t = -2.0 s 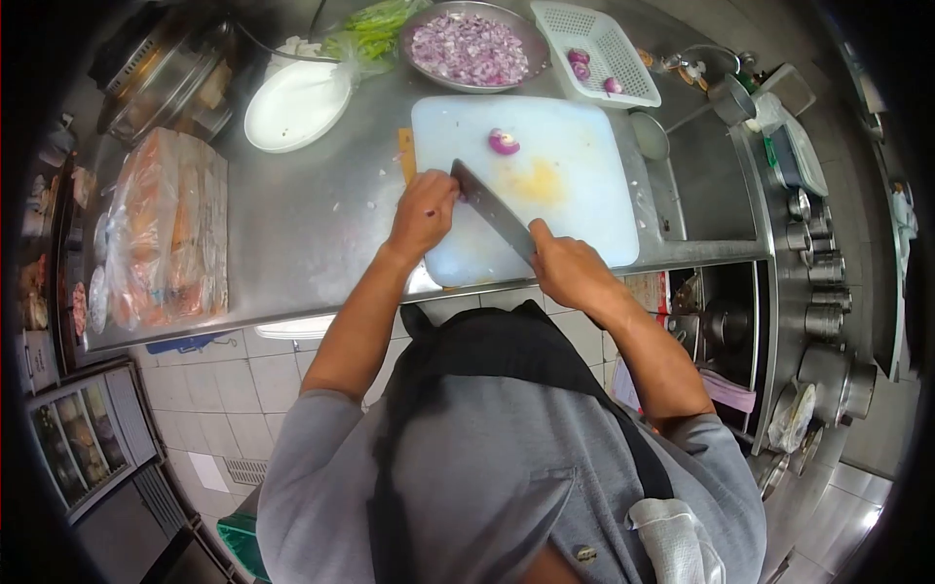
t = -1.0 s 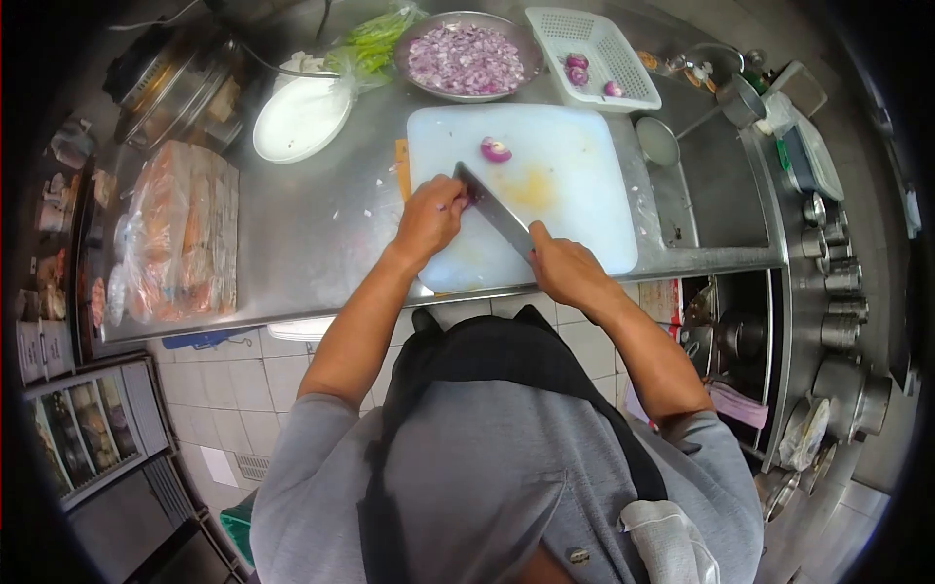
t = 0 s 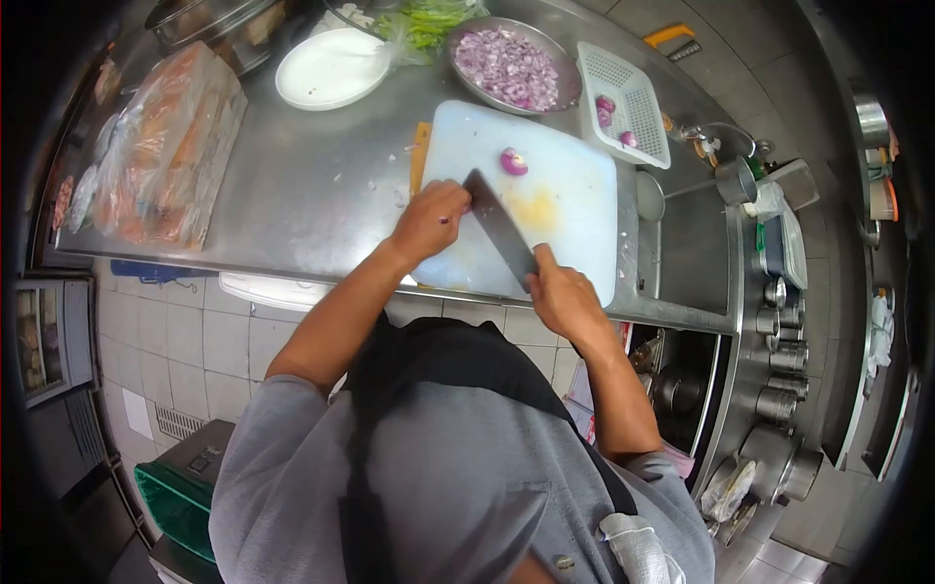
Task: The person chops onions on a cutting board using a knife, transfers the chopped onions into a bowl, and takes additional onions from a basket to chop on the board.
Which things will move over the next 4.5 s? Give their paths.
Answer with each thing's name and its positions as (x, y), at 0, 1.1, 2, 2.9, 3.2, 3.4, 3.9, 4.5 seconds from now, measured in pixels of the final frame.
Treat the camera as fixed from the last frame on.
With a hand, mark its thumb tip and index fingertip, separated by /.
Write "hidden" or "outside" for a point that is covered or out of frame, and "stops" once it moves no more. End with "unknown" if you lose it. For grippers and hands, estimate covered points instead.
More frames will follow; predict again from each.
steel cleaver knife: (501, 225) (505, 229) (549, 228) (494, 227) (551, 216) (533, 228) (523, 230) (527, 222)
red onion half: hidden (470, 209) (485, 202) (492, 198) (535, 205) (521, 200) stops
red onion half: (513, 162) (513, 162) (513, 162) (535, 155) (485, 164) (450, 200) (468, 204) (479, 207)
left hand: (462, 201)/(464, 201) (468, 205)/(470, 207) (460, 210)/(460, 207) (533, 172)/(534, 162) (508, 169)/(495, 163) (463, 198)/(450, 181) (472, 217)/(470, 198) (479, 205)/(481, 202)
right hand: (532, 276)/(542, 264) (532, 279)/(541, 270) (570, 285)/(580, 273) (520, 266)/(520, 255) (571, 278)/(572, 268) (563, 285)/(564, 274) (555, 287)/(554, 278) (559, 276)/(566, 268)

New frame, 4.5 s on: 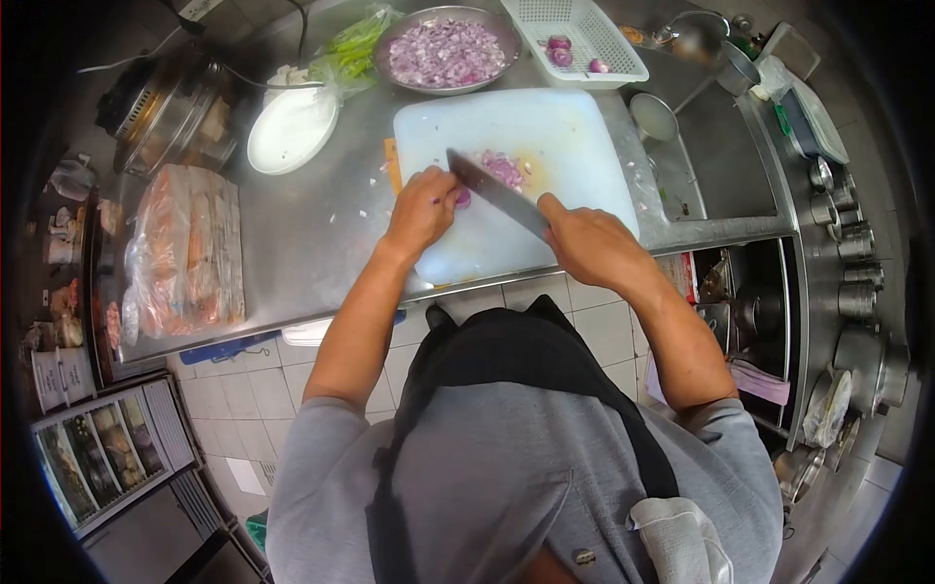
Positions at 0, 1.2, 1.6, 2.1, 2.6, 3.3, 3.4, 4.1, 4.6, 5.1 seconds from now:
steel cleaver knife: (497, 193) (486, 214) (485, 206) (514, 202) (505, 202) (496, 206) (496, 201) (486, 211) (482, 213) (476, 209)
left hand: (455, 194)/(455, 191) (447, 197)/(449, 191) (446, 197)/(446, 193) (455, 195)/(455, 184) (464, 194)/(463, 187) (458, 199)/(457, 191) (455, 201)/(455, 193) (449, 205)/(450, 202) (449, 212)/(451, 206) (446, 211)/(447, 210)
right hand: (550, 235)/(555, 224) (531, 258)/(538, 245) (531, 253)/(536, 234) (556, 252)/(561, 239) (560, 243)/(560, 234) (543, 246)/(548, 237) (544, 245)/(550, 233) (536, 248)/(541, 235) stops

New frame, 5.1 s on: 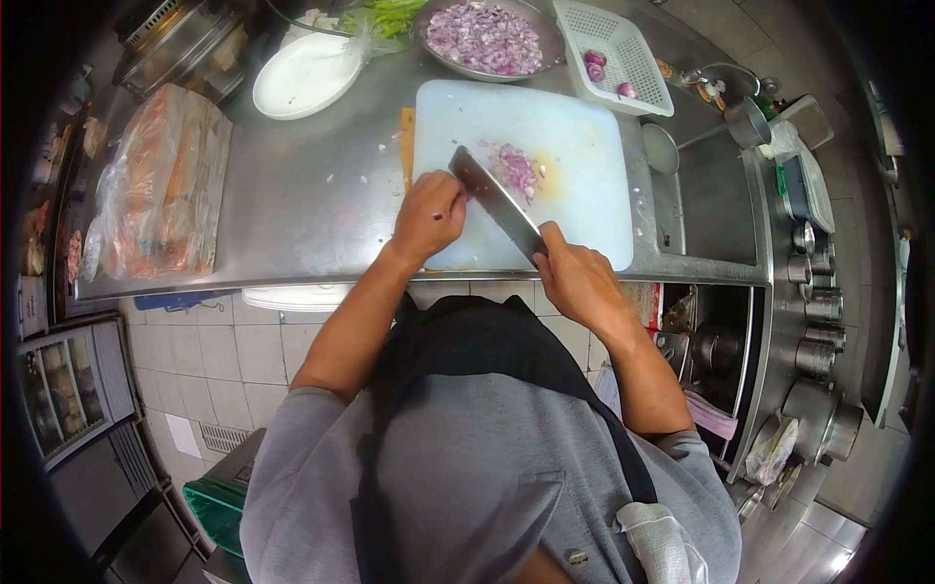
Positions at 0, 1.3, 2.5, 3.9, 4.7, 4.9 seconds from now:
steel cleaver knife: (497, 201) (504, 211) (620, 154) (512, 116) (601, 178) (603, 178)
red onion half: (516, 169) (516, 169) (516, 169) (505, 84) hidden hidden
red onion half: (466, 193) (483, 190) (497, 187) (499, 88) hidden hidden
left hand: (460, 195)/(462, 195) (473, 207)/(476, 200) (494, 246)/(467, 166) (527, 87)/(503, 57) (468, 66)/(467, 38) (471, 17)/outside
right hand: (542, 257)/(551, 243) (544, 266)/(547, 255) (646, 210)/(639, 191) (496, 156)/(501, 156) (619, 233)/(627, 232) (622, 236)/(624, 235)

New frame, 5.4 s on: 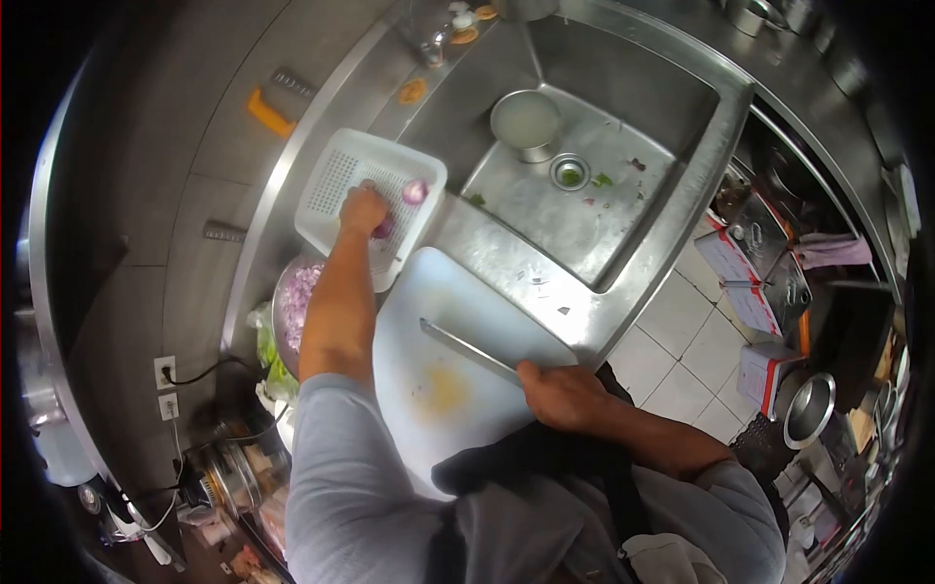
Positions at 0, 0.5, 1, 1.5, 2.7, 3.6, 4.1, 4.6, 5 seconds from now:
steel cleaver knife: (469, 349) (503, 349) (400, 471) (381, 447) (407, 467) (424, 460) (421, 468) (435, 452) (421, 463)
whole peeled red onion: (374, 209) (395, 441) (395, 462) (399, 461) (406, 457) stops
left hand: (385, 190)/(369, 177) (411, 445)/(390, 432) (401, 461)/(391, 457) (405, 460)/(392, 458) (404, 455)/(401, 454) (405, 461)/(403, 462) (402, 462)/(396, 462) (408, 456)/(404, 456) (407, 458)/(405, 459)
right hand: (536, 391)/(535, 383) (547, 393)/(556, 379) (448, 491)/(447, 484) (432, 457)/(428, 446) (465, 469)/(456, 463) (473, 467)/(467, 458) (468, 477)/(462, 469) (485, 459)/(480, 452) (468, 471)/(462, 464)

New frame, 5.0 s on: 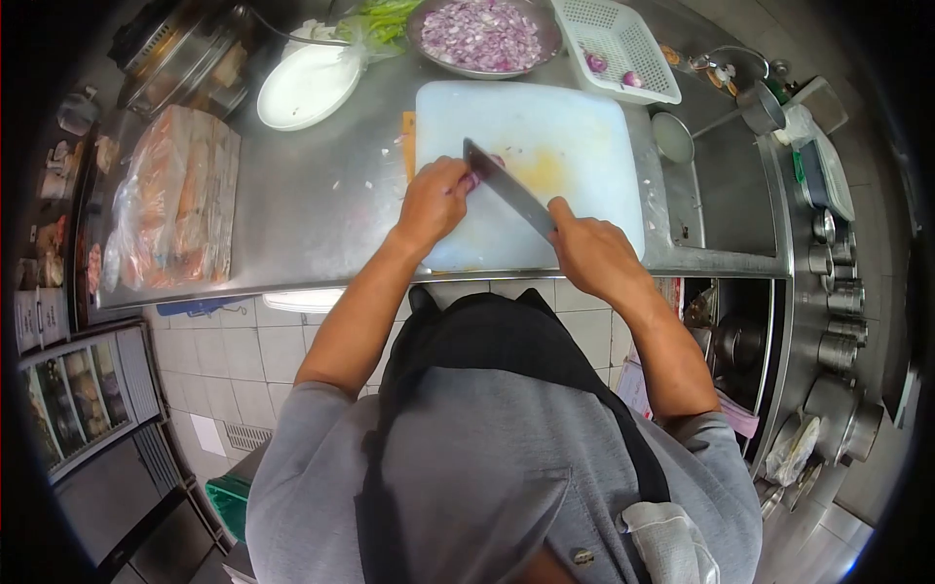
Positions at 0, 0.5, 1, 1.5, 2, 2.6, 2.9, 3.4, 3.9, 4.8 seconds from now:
steel cleaver knife: (510, 190) (498, 191) (494, 196) (493, 201) (509, 190) (492, 196) (493, 201) (527, 201) (475, 253) (510, 182)
whole peeled red onion: (469, 181) (468, 181) (463, 185) (461, 190) (475, 187) (473, 196) (472, 200) (482, 180) (487, 182) (453, 143)
left hand: (468, 180)/(465, 178) (461, 185)/(461, 181) (456, 191)/(457, 186) (454, 195)/(457, 191) (460, 195)/(465, 183) (461, 195)/(464, 188) (460, 198)/(462, 191) (468, 197)/(453, 173) (527, 163)/(507, 117) (468, 155)/(447, 121)
right hand: (559, 236)/(561, 226) (546, 234)/(554, 224) (540, 237)/(548, 225) (537, 244)/(544, 231) (555, 243)/(564, 231) (538, 247)/(547, 235) (536, 248)/(542, 236) (588, 259)/(584, 238) (562, 281)/(547, 271) (566, 244)/(560, 229)

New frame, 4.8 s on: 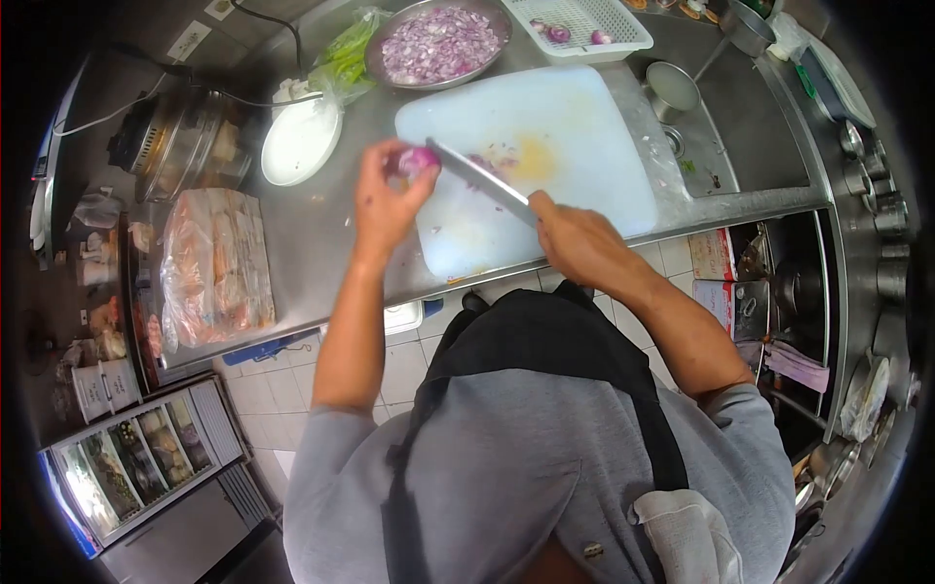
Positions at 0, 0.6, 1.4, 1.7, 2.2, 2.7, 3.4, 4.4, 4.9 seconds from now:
steel cleaver knife: (482, 181) (487, 190) (479, 193) (477, 198) (476, 208) (499, 183) (474, 198) (464, 206) (463, 210)
whole peeled red onion: (418, 162) (447, 199) (449, 196) (448, 197) (443, 198) (449, 195) (452, 195) (445, 208) (444, 211)
left hand: (434, 168)/(407, 144) (445, 201)/(436, 191) (444, 194)/(442, 190) (440, 195)/(439, 192) (439, 200)/(437, 195) (448, 206)/(450, 187) (454, 203)/(445, 191) (443, 211)/(441, 207) (440, 215)/(440, 211)
right hand: (554, 227)/(546, 213) (553, 221)/(550, 213) (539, 238)/(541, 226) (533, 240)/(538, 228) (527, 251)/(533, 235) (555, 231)/(559, 216) (538, 229)/(535, 217) (524, 242)/(524, 229) (522, 247)/(522, 232)

